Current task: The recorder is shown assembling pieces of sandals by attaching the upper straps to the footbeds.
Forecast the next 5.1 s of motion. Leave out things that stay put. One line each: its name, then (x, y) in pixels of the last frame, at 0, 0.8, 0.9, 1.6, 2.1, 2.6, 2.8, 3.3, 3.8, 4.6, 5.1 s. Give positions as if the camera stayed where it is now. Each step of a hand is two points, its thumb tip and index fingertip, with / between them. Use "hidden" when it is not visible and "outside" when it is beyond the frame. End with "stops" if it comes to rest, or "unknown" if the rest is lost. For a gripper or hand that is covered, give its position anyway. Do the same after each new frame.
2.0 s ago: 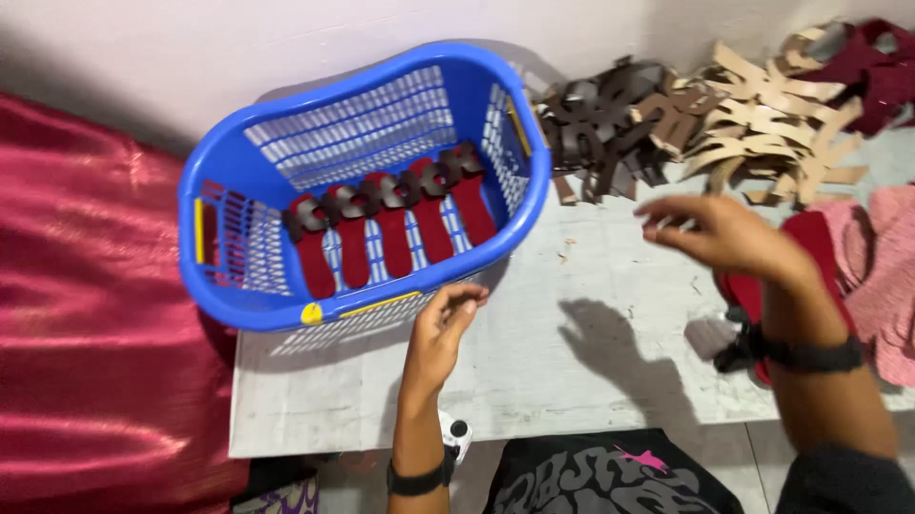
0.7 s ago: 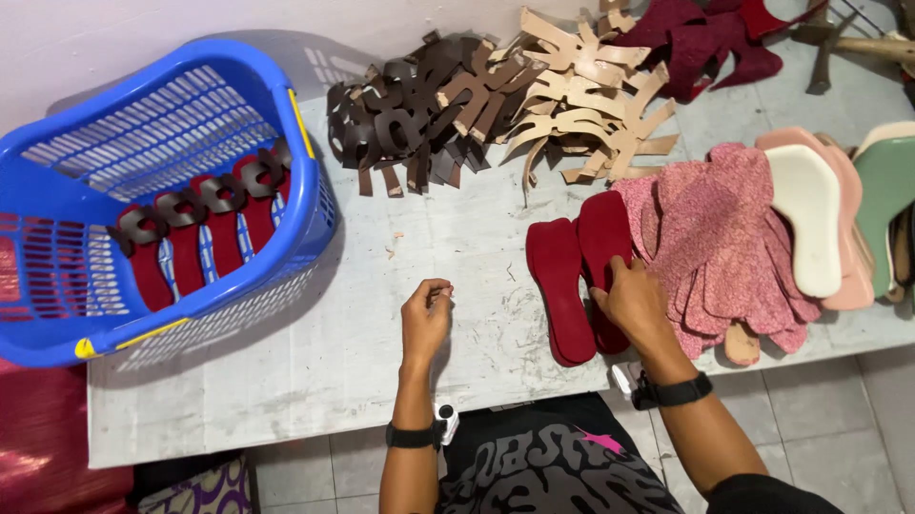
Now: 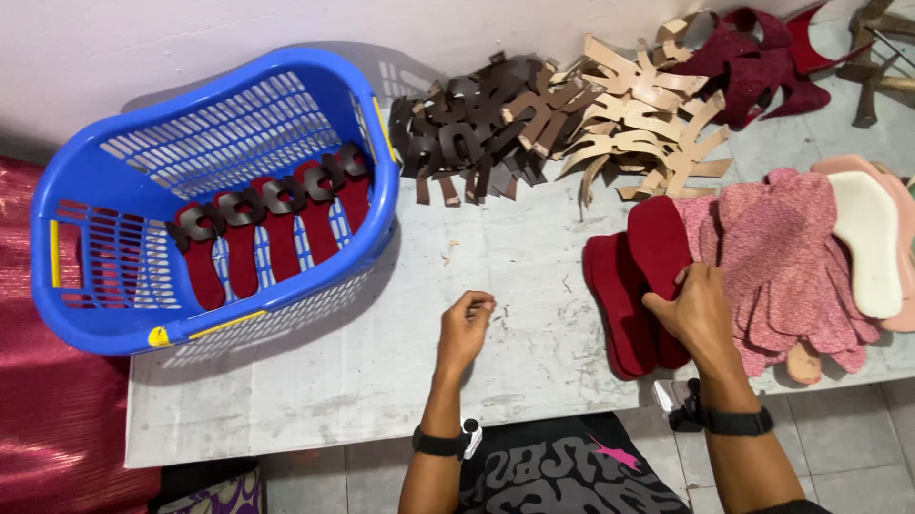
red sandal footbed: (666, 267) (464, 296) (460, 301) (447, 292) (444, 289) (464, 286) (480, 305) (476, 342) (486, 355) (494, 370) (493, 360)
dark brown H-shaped strap: hidden hidden hidden (465, 111) (465, 130) (514, 228) (493, 265) (493, 279) (493, 302) (517, 324) (512, 317)
left hand: (489, 304)/(491, 300) (443, 264)/(463, 262) (447, 269)/(463, 268) (447, 260)/(454, 258) (439, 255)/(448, 254) (450, 254)/(461, 248) (466, 269)/(475, 252) (407, 287)/(469, 279) (424, 302)/(480, 296) (485, 323)/(502, 322) (487, 350)/(478, 310)
right hand: (649, 297)/(686, 281) (478, 309)/(489, 296) (483, 270)/(493, 263) (442, 134)/(467, 109) (461, 138)/(456, 131) (516, 212)/(511, 205) (496, 258)/(493, 244) (499, 264)/(515, 262) (500, 295)/(516, 296) (499, 337)/(519, 282) (499, 312)/(511, 309)

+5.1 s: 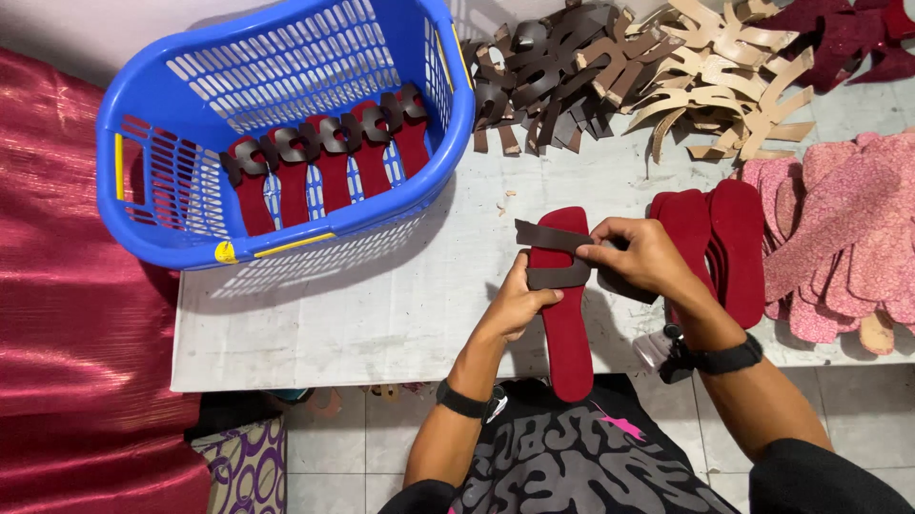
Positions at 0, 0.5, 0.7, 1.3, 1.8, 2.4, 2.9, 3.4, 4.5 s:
red sandal footbed: (563, 304) (565, 297) (571, 297) (567, 295) (567, 301) (566, 300) (564, 304) (558, 306) (536, 287)
dark brown H-shaped strap: (590, 260) (589, 255) (595, 252) (584, 257) (580, 261) (575, 265) (571, 264) (570, 267) (546, 260)
left hand: (560, 292)/(551, 254) (567, 283)/(565, 259) (560, 284)/(546, 245) (556, 256)/(544, 228) (554, 259)/(545, 236) (551, 261)/(545, 230) (550, 263)/(541, 235) (546, 264)/(550, 241) (528, 239)/(525, 228)
right hand: (582, 251)/(591, 251) (582, 241)/(589, 244) (590, 241)/(601, 245) (576, 250)/(586, 252) (571, 258)/(579, 256) (564, 262)/(572, 257) (560, 262)/(567, 258) (563, 266)/(568, 256) (584, 238)/(574, 215)

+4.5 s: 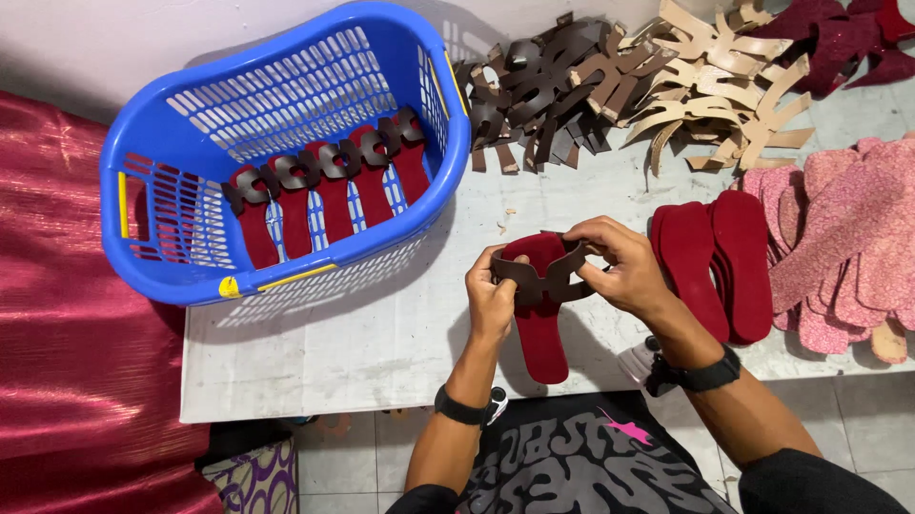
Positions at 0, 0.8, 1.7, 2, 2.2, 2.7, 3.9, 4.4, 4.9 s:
red sandal footbed: (536, 308) (536, 306) (535, 313) (531, 322) (529, 326) (552, 324) (676, 308) (698, 326) (716, 330)
dark brown H-shaped strap: (545, 281) (539, 276) (554, 287) (559, 294) (560, 297) (577, 290) (682, 262) (691, 285) (705, 290)
left hand: (525, 260)/(522, 249) (524, 250)/(521, 246) (548, 260)/(539, 246) (546, 268)/(538, 259) (550, 268)/(537, 258) (534, 274)/(531, 250) (636, 271)/(639, 260) (656, 290)/(656, 280) (665, 298)/(665, 285)
right hand: (581, 259)/(569, 236) (569, 259)/(558, 231) (559, 269)/(554, 259) (559, 282)/(548, 261) (563, 287)/(557, 274) (575, 268)/(569, 265) (678, 235)/(668, 236) (686, 263)/(672, 261) (708, 273)/(694, 270)

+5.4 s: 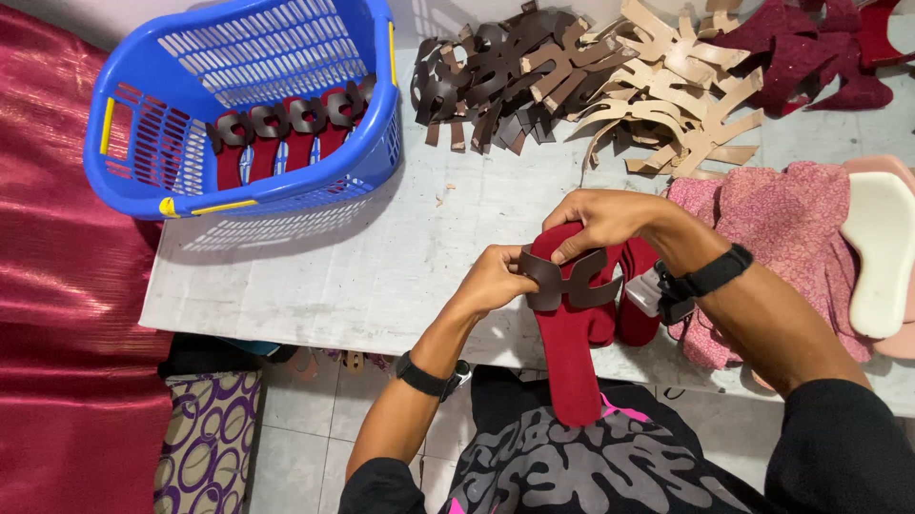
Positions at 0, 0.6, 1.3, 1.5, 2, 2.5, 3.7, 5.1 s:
red sandal footbed: (566, 323) (571, 328) (540, 328) (517, 326) (451, 297) (416, 306) (391, 319) (404, 323)
dark brown H-shaped strap: (565, 284) (569, 289) (532, 286) (507, 288) (430, 266) (389, 273) (386, 282) (408, 288)
left hand: (536, 285)/(548, 268) (556, 281)/(564, 262) (518, 283)/(525, 263) (496, 279)/(502, 266) (412, 271)/(417, 250) (381, 279)/(387, 254) (370, 281)/(379, 258) (388, 277)/(394, 253)
right hand: (557, 265)/(552, 262) (564, 268)/(567, 240) (562, 231)/(547, 237) (536, 232)/(522, 233) (467, 263)/(464, 234) (420, 276)/(406, 253) (407, 276)/(404, 271) (425, 279)/(412, 252)

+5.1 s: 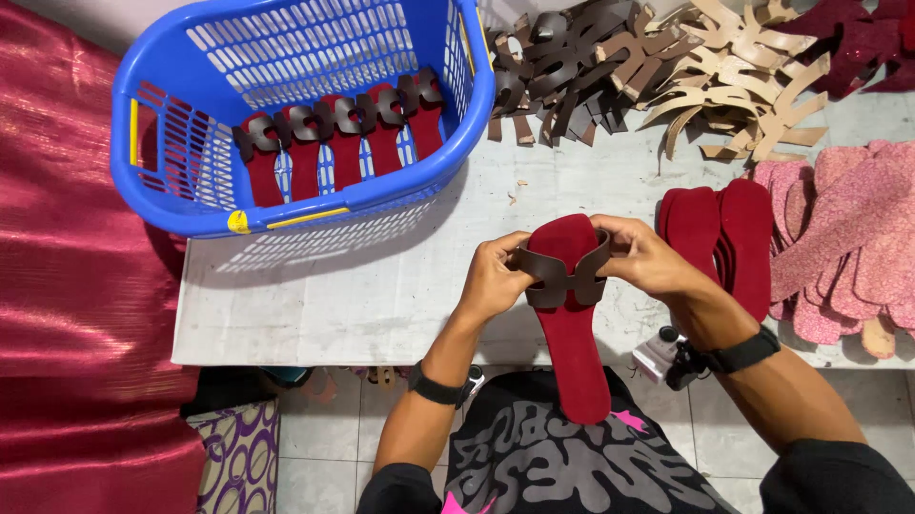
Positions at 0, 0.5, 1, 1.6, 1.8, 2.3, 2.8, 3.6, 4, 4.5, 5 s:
red sandal footbed: (569, 318) (585, 318) (586, 315) (584, 328) (589, 321) (611, 324) (666, 309) (746, 285) (785, 289) (783, 307) (772, 303)
dark brown H-shaped strap: (569, 280) (586, 277) (590, 276) (589, 284) (596, 277) (615, 280) (669, 266) (744, 244) (781, 256) (776, 267) (766, 266)
left hand: (546, 269)/(549, 243) (565, 267)/(572, 244) (566, 265)/(571, 247) (564, 276)/(573, 259) (569, 275)/(576, 255) (584, 282)/(596, 262) (641, 263)/(649, 248) (716, 239)/(728, 208) (749, 244)/(756, 221) (744, 258)/(744, 252) (730, 252)/(737, 240)
right hand: (589, 269)/(568, 241) (607, 269)/(585, 238) (616, 270)/(591, 240) (615, 282)/(589, 258) (616, 274)/(596, 252) (641, 283)/(615, 258) (698, 268)/(680, 254) (770, 237)/(755, 192) (793, 239)/(772, 213) (803, 257)/(773, 229) (782, 250)/(766, 239)

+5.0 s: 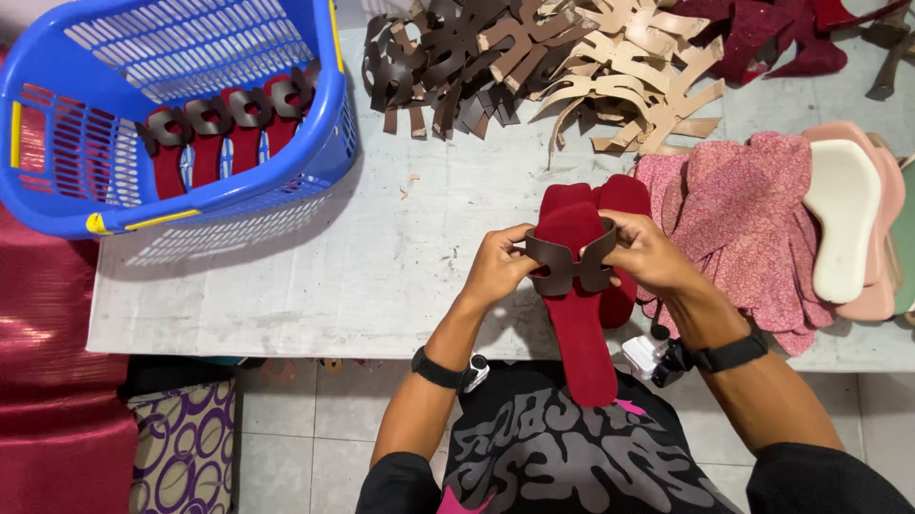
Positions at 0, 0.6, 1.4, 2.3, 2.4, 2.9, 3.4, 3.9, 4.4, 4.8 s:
red sandal footbed: (578, 306) (564, 313) (393, 278) (50, 157) (35, 136) (120, 116) (196, 161) (209, 165) (151, 163) (176, 167)
dark brown H-shaped strap: (575, 268) (558, 274) (379, 241) (21, 108) (2, 84) (99, 73) (182, 131) (194, 137) (131, 132) (156, 135)
left hand: (545, 254)/(552, 242) (527, 268)/(531, 256) (345, 239)/(348, 222) outside outside (2, 145)/(19, 133) (46, 184)/(48, 178) stops
right hand: (588, 253)/(577, 241) (578, 264)/(560, 245) (408, 227)/(387, 199) (36, 81)/outside (12, 62)/outside (111, 63)/(98, 55) (190, 125)/(195, 119) (202, 129)/(203, 124) (148, 142)/(115, 122) (177, 153)/(148, 139)

